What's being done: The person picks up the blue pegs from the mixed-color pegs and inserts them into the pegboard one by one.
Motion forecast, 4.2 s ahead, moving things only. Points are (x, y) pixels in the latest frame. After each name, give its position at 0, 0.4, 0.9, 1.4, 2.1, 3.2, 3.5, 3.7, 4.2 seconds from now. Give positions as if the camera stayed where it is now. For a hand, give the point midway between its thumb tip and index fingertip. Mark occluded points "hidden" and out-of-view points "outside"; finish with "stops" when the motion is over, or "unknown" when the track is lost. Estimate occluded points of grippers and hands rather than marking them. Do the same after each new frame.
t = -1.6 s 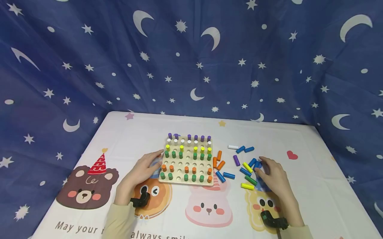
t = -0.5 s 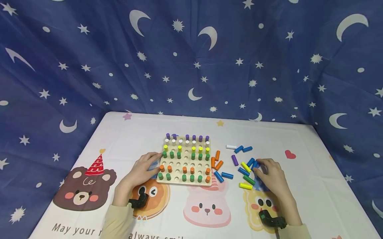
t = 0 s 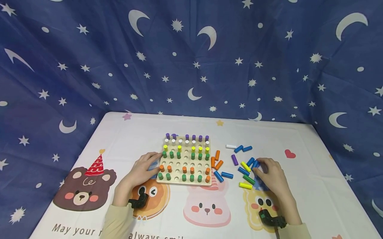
blue peg: (254, 165) (255, 165) (254, 165) (255, 164) (254, 162) (237, 154) (230, 155) (226, 154) (215, 155)
right hand: (255, 164) (256, 164) (255, 164) (255, 162) (254, 162) (236, 155) (229, 153) (225, 153) (214, 153)

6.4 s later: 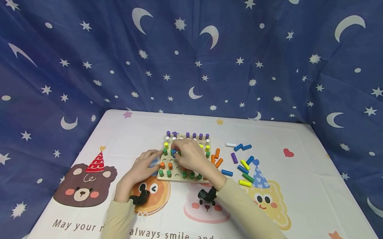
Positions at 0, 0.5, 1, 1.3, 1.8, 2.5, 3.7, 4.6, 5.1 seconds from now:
blue peg: (174, 153) (169, 154) (165, 157) stops
right hand: (173, 152) (167, 153) (164, 155) (163, 156) (163, 157) (163, 157) (170, 155) (187, 159) (204, 163)

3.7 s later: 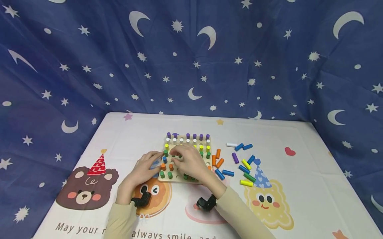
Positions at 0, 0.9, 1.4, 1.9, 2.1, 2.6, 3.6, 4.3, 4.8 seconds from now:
right hand: (171, 157) (187, 160) (204, 164) (215, 165) (219, 166) (223, 167) (223, 171) stops

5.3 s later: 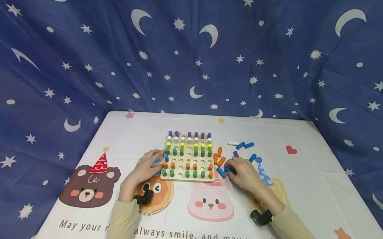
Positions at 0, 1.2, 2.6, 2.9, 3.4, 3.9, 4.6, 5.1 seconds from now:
blue peg: (228, 170) (228, 167) (222, 161) (219, 159) (214, 157) (206, 155) (193, 152) (184, 153)
right hand: (225, 170) (225, 168) (221, 160) (219, 159) (214, 156) (206, 154) (192, 152) (183, 153)

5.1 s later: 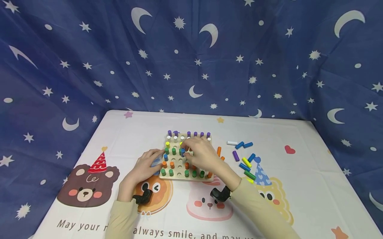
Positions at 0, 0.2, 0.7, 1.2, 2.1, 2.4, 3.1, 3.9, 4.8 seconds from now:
blue peg: (183, 152) (181, 153) (177, 155) (175, 156) stops
right hand: (182, 152) (180, 153) (176, 155) (175, 156) (173, 156) (173, 156) (173, 156) (176, 160) (196, 167)

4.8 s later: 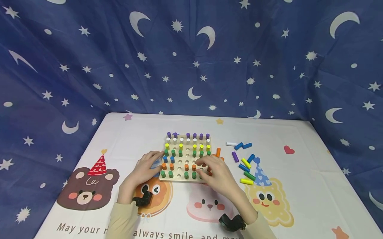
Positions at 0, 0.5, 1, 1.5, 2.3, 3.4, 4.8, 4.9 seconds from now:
blue peg: (220, 172) (220, 172) (220, 172) (219, 172) (221, 171) (222, 172) (219, 165) (218, 164)
right hand: (195, 168) (208, 168) (217, 169) (218, 170) (215, 171) (216, 171) (217, 165) (217, 164)

